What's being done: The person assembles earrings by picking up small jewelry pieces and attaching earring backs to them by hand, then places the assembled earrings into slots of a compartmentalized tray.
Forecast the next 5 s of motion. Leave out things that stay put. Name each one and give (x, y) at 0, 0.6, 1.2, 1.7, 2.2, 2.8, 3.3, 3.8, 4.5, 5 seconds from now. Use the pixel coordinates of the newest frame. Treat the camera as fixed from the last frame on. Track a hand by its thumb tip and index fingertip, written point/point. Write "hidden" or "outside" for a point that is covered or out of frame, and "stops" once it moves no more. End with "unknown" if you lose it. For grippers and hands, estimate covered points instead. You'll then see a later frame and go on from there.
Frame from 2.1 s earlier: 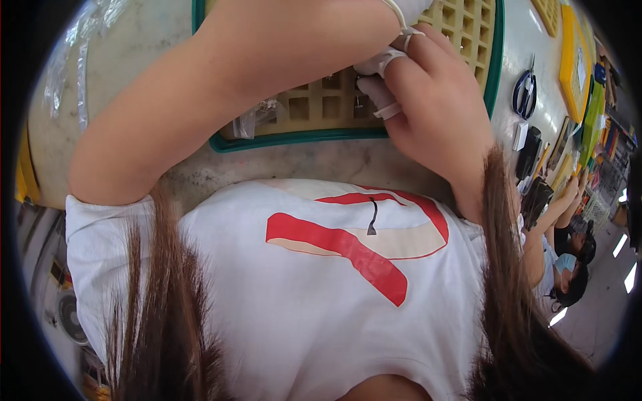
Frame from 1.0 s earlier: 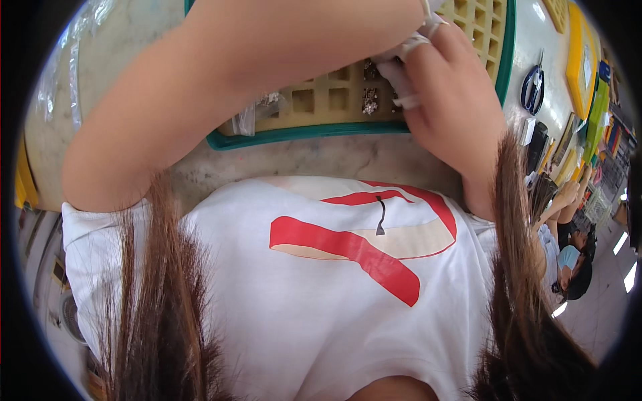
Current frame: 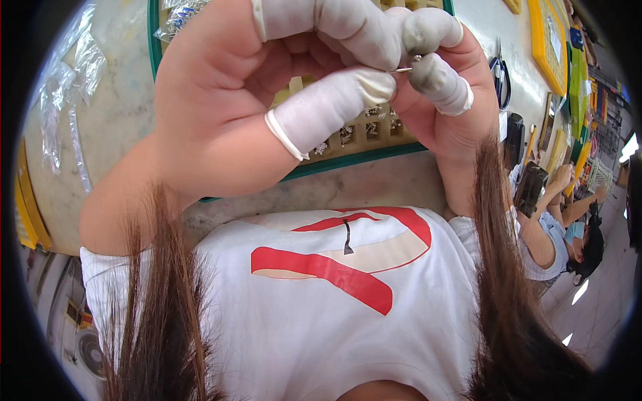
small silver stud earring: (402, 70) (403, 72) (398, 62) (395, 54) (393, 52) hidden hidden (394, 51) (412, 56) (414, 54)
tiny silver ball earring back: (416, 59) (415, 70) hidden hidden hidden hidden hidden (410, 41) (426, 55) (426, 52)
left hand: (320, 83)/(352, 61) (320, 83)/(360, 61) (329, 82)/(361, 55) (348, 89)/(364, 55) (348, 89)/(364, 55) (346, 86)/(367, 52) (346, 88)/(368, 60) (350, 77)/(371, 50) (349, 97)/(365, 56) (359, 94)/(383, 53)
right hand: (413, 90)/(409, 50) (391, 107)/(396, 65) (387, 93)/(397, 65) (390, 83)/(395, 49) (391, 78)/(395, 47) (389, 74)/(383, 49) (399, 60)/(391, 33) (393, 60)/(384, 41) (405, 92)/(403, 56) (406, 86)/(399, 53)

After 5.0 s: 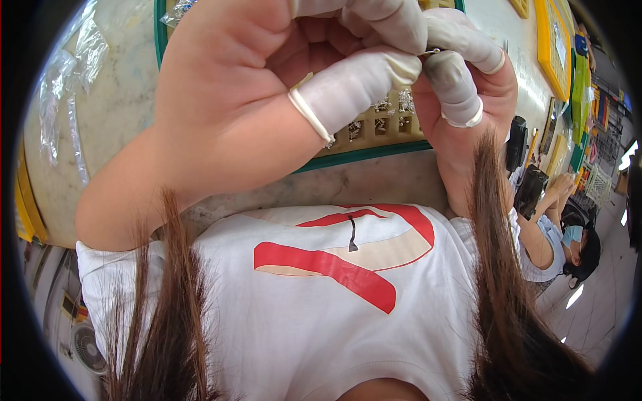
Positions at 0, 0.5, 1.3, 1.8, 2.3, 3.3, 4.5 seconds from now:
small silver stud earring: (425, 53) (420, 53) (434, 69) (434, 76) (432, 84) (422, 77) hidden
tiny silver ball earring back: (436, 51) (430, 51) (439, 65) (438, 74) (436, 83) (426, 76) hidden
left hand: (369, 91)/(397, 51) (365, 97)/(388, 59) (382, 107)/(407, 71) (380, 108)/(410, 80) (361, 90)/(396, 71) (347, 87)/(385, 66) (337, 75)/(364, 47)
right hand: (416, 84)/(410, 51) (402, 89)/(412, 48) (400, 100)/(434, 68) (415, 107)/(445, 74) (421, 112)/(440, 71) (412, 111)/(428, 63) (418, 66)/(401, 39)

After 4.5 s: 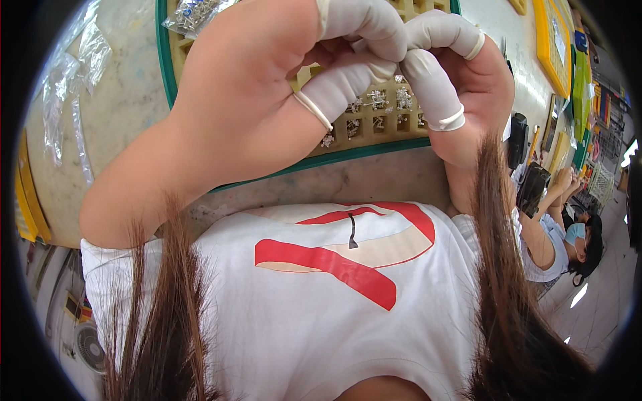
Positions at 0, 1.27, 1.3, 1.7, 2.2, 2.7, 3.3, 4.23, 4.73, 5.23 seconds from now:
small silver stud earring: hidden hidden hidden hidden (420, 57) (420, 59) (424, 59) (423, 55) (410, 51) (399, 49)
left hand: (337, 73)/(363, 46) (344, 85)/(373, 61) (344, 84)/(372, 60) (368, 89)/(388, 59) (339, 72)/(369, 47) (336, 72)/(374, 48) (344, 72)/(380, 49) (380, 89)/(401, 66) (373, 82)/(396, 68) (374, 79)/(386, 38)
right hand: (418, 64)/(400, 37) (418, 74)/(393, 55) (416, 71)/(392, 54) (423, 68)/(406, 49) (429, 81)/(437, 39) (427, 88)/(432, 42) (409, 90)/(424, 50) (431, 80)/(435, 45) (418, 68)/(419, 45) (405, 58)/(400, 40)

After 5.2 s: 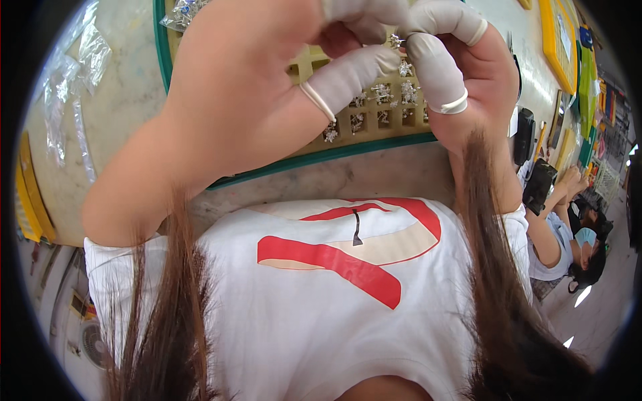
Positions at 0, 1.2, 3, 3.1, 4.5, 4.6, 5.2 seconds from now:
small silver stud earring: (397, 40) hidden (387, 31) (387, 29) hidden hidden (378, 33)
left hand: (370, 71)/(382, 29) (343, 63)/(373, 41) (337, 39)/(370, 19) (336, 36)/(369, 16) (330, 55)/(346, 35) (340, 57)/(361, 38) (325, 46)/(346, 17)
right hand: (404, 50)/(398, 32) (393, 55)/(385, 40) (386, 53)/(384, 26) (387, 49)/(384, 20) (349, 62)/(354, 41) (356, 65)/(361, 42) (377, 48)/(397, 3)

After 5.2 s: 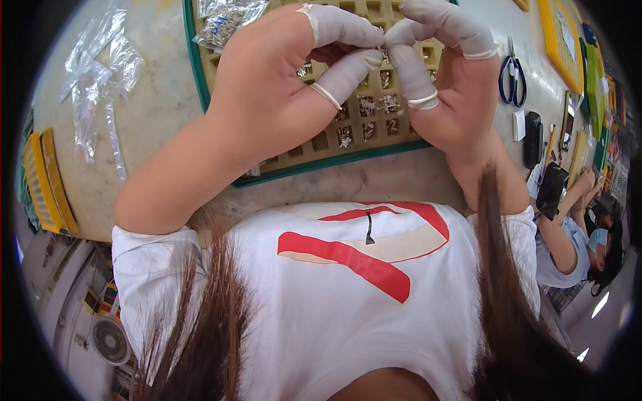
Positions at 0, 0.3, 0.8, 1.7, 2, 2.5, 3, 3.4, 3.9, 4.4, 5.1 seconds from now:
left hand: (339, 62)/(355, 35) (362, 69)/(370, 38) (354, 60)/(365, 41) (359, 51)/(363, 41) (364, 64)/(369, 48) (368, 57)/(379, 44) (334, 104)/(359, 92) (296, 35)/(299, 27) (289, 42)/(292, 36) (297, 38)/(296, 32) (328, 17)/(326, 11)
right hand: (384, 61)/(397, 20) (395, 60)/(413, 12) (386, 62)/(398, 12) (408, 54)/outside (394, 63)/outside (394, 76)/(415, 11) (450, 44)/outside (396, 35)/outside (402, 35)/(395, 14) (393, 60)/(391, 50) (400, 54)/(392, 35)

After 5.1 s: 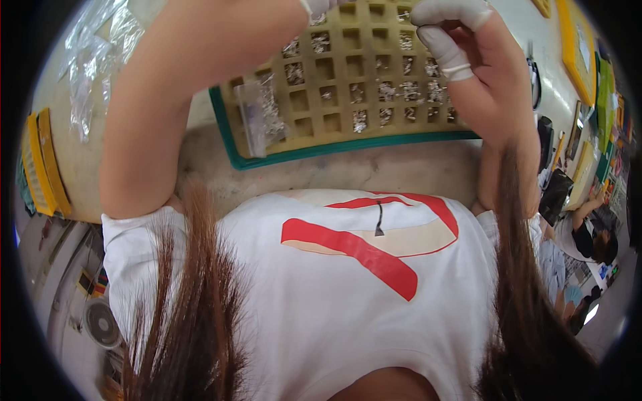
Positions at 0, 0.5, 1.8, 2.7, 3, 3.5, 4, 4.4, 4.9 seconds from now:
left hand: outside (373, 36)/(398, 43) (390, 65)/(419, 53) (387, 65)/(412, 50) (386, 65)/(409, 51) (391, 64)/(418, 48) (385, 61)/(418, 42) (383, 68)/(416, 51) (385, 66)/(415, 50)
right hand: (420, 44)/(413, 23) (450, 71)/(446, 38) (453, 74)/(441, 47) (450, 68)/(440, 45) (442, 65)/(435, 45) (460, 67)/(441, 46) (484, 66)/(436, 39) (466, 70)/(439, 43) (454, 75)/(445, 44)

